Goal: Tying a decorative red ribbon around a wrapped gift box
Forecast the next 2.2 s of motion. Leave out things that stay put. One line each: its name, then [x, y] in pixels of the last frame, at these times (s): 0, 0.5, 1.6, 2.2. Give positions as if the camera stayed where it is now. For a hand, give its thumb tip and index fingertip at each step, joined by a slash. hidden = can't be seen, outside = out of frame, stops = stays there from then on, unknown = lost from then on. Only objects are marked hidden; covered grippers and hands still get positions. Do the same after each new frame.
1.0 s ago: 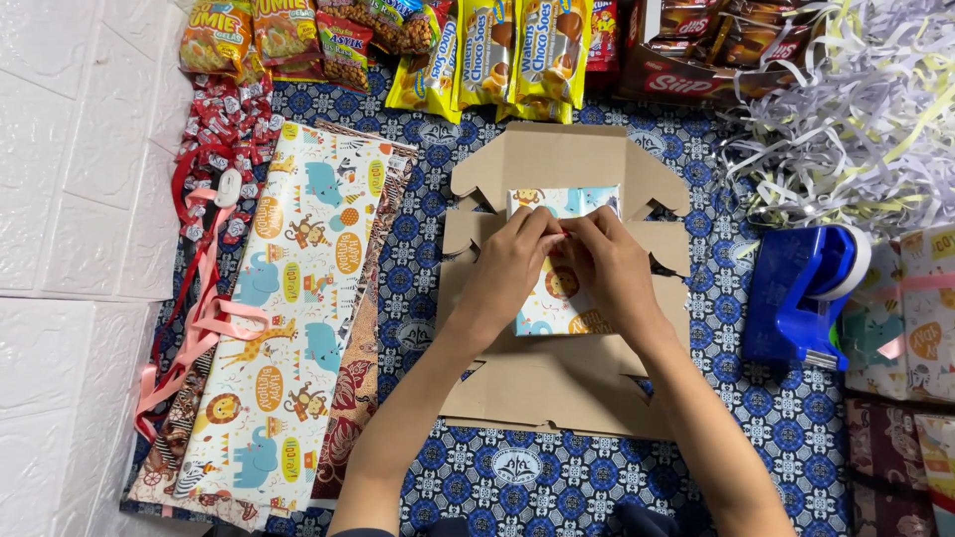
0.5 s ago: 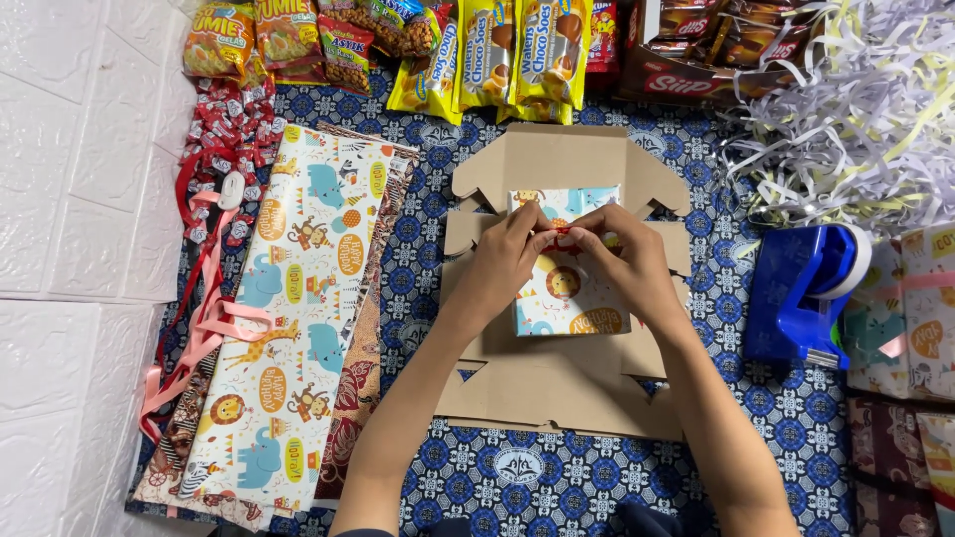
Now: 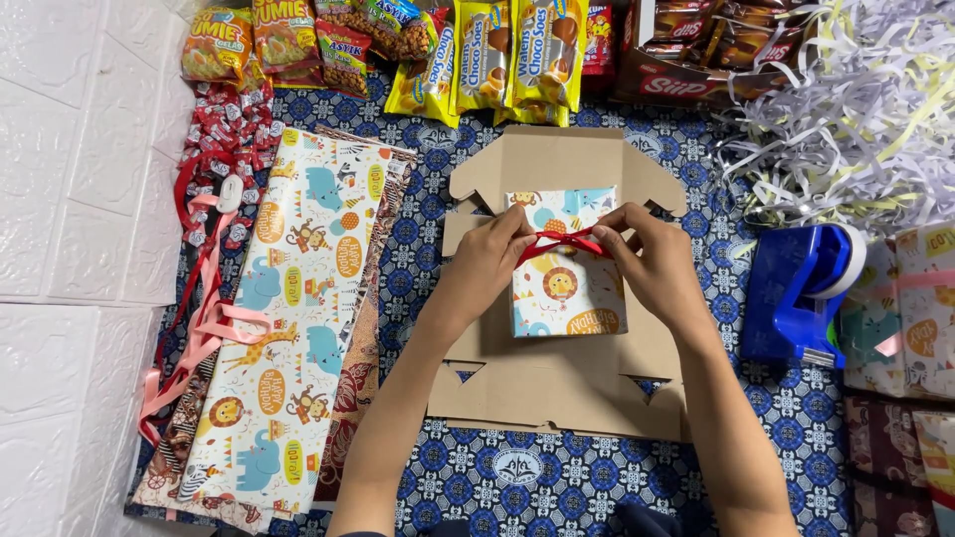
red ribbon: [567, 239] [562, 241] [564, 262] [566, 261]
left hand: [534, 235]/[527, 237] [523, 240]/[522, 240] [531, 280]/[541, 279] [511, 267]/[492, 244]
right hand: [600, 227]/[598, 228] [606, 231]/[605, 234] [569, 275]/[561, 257] [632, 289]/[628, 278]

